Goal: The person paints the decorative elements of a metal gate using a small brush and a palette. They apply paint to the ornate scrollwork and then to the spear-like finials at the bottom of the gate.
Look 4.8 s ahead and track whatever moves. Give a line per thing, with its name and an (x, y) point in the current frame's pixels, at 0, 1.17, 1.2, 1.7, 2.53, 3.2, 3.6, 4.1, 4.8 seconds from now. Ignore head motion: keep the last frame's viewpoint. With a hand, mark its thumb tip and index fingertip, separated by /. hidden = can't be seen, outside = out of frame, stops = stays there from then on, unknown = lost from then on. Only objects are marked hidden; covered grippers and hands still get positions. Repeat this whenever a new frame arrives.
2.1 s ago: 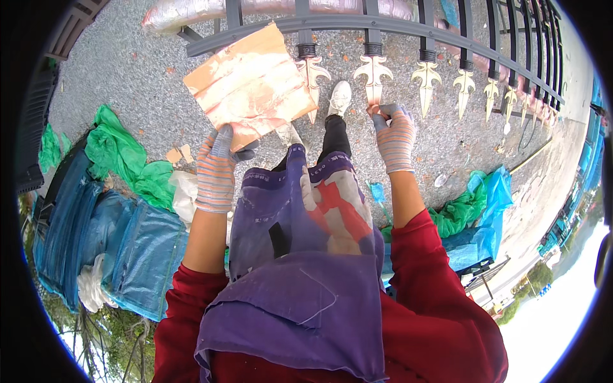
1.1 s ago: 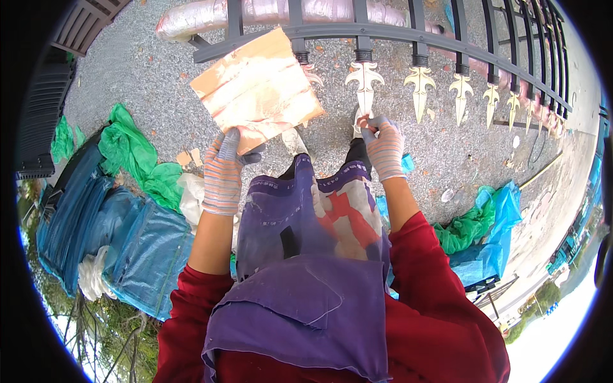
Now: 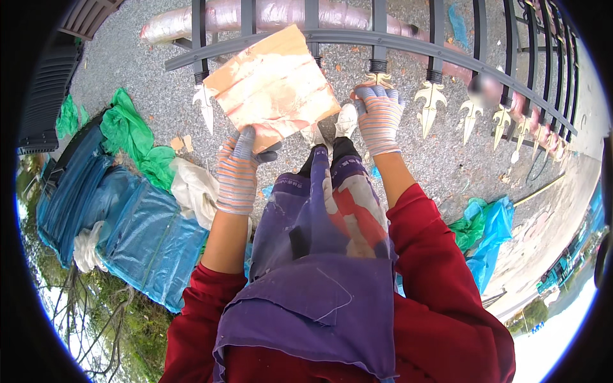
paint-smeared cardboard palette: (272, 88) (253, 94) (254, 93) (257, 93) (254, 95) (257, 89) (257, 89) (249, 92) (249, 91)
small copper-stained paint applicator: (355, 95) (394, 82) (391, 81) (408, 87) (379, 105) (386, 132) (369, 129) (381, 116) (378, 84)
left hand: (248, 130)/(252, 130) (233, 132)/(239, 132) (233, 132)/(239, 132) (234, 137)/(240, 133) (232, 135)/(240, 133) (232, 127)/(239, 126) (231, 130)/(237, 126) stops
right hand: (362, 100)/(362, 94) (394, 89)/(401, 87) (394, 88)/(400, 86) (404, 90)/(410, 90) (379, 110)/(387, 111) (385, 134)/(391, 135) (369, 133)/(375, 130) (380, 123)/(386, 121) (378, 88)/(384, 87)

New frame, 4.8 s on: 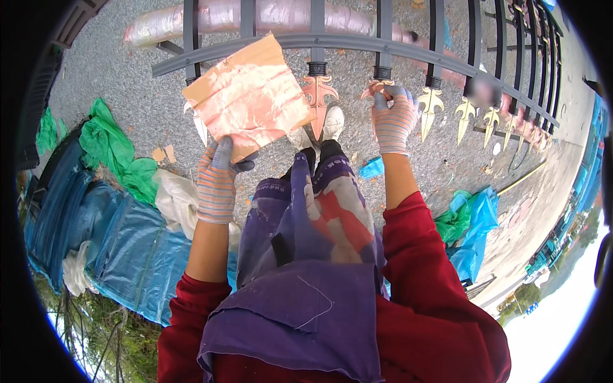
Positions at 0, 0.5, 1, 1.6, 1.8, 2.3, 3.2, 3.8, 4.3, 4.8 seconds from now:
paint-smeared cardboard palette: (248, 98) (250, 96) (252, 93) (287, 89) (289, 89) (340, 84) (333, 83) (317, 86) (318, 83) (330, 84)
small copper-stained paint applicator: (377, 88) (386, 87) (411, 89) (424, 101) (419, 115) (415, 145) (420, 99) (414, 92) (435, 99) (434, 97)
left hand: (227, 142)/(233, 138) (226, 141)/(232, 139) (228, 138)/(231, 136) (254, 131)/(258, 129) (262, 137)/(261, 129) (313, 127)/(308, 123) (304, 132)/(301, 127) (289, 129)/(287, 127) (293, 123)/(293, 124) (303, 120)/(304, 122)
right hand: (377, 93)/(383, 91) (390, 96)/(396, 94) (410, 94)/(418, 96) (424, 108)/(430, 109) (420, 122)/(425, 124) (417, 146)/(420, 145) (421, 107)/(424, 104) (417, 101)/(421, 99) (435, 103)/(439, 102) (439, 102)/(443, 101)

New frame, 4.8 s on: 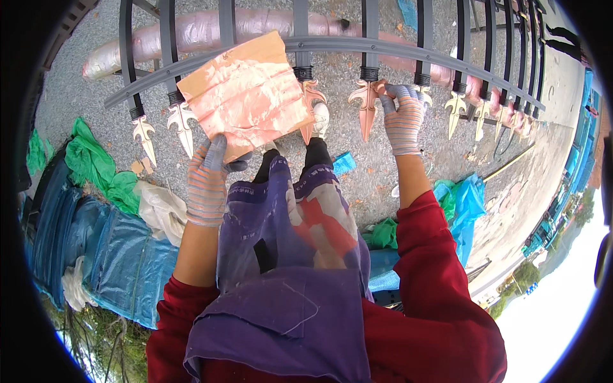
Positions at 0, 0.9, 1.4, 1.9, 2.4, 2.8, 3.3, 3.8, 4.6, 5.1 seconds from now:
paint-smeared cardboard palette: (246, 96) (234, 106) (227, 110) (241, 106) (311, 91) (325, 97) (377, 105) (346, 109) (326, 100) (331, 99)
small copper-stained paint applicator: (380, 89) (377, 93) (355, 99) (376, 110) (420, 95) (427, 102) (399, 121) (393, 141) (413, 97) (405, 90)
left hand: (219, 139)/(227, 138) (209, 152)/(214, 148) (202, 156)/(208, 155) (215, 154)/(218, 149) (284, 142)/(277, 134) (306, 152)/(299, 144) (338, 149)/(328, 144) (314, 160)/(311, 148) (309, 144)/(302, 139) (309, 150)/(298, 135)
right hand: (387, 94)/(392, 92) (376, 102)/(382, 100) (358, 110)/(364, 108) (373, 117)/(379, 117) (418, 100)/(421, 98) (427, 107)/(432, 104) (401, 136)/(408, 122) (398, 145)/(403, 137) (415, 103)/(419, 100) (406, 95)/(412, 94)

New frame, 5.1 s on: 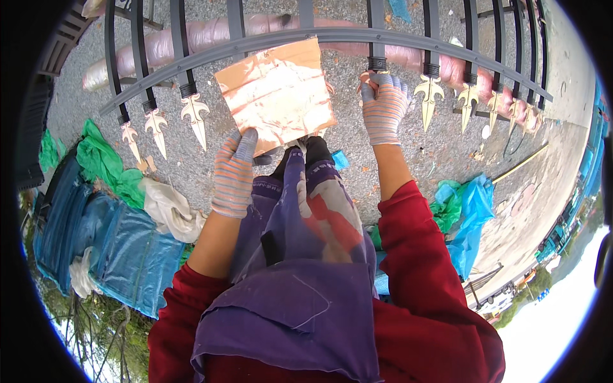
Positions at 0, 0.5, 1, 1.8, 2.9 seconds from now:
paint-smeared cardboard palette: (276, 96) (274, 94) (275, 95) (270, 98) (250, 106)
small copper-stained paint applicator: (366, 79) (379, 78) (390, 79) (407, 101) (376, 85)
left hand: (254, 147)/(246, 133) (254, 142)/(249, 134) (249, 140)/(246, 135) (242, 143)/(241, 136) (224, 150)/(224, 142)
right hand: (367, 84)/(375, 82) (376, 83)/(384, 84) (390, 81)/(398, 83) (403, 101)/(409, 102) (375, 94)/(383, 95)

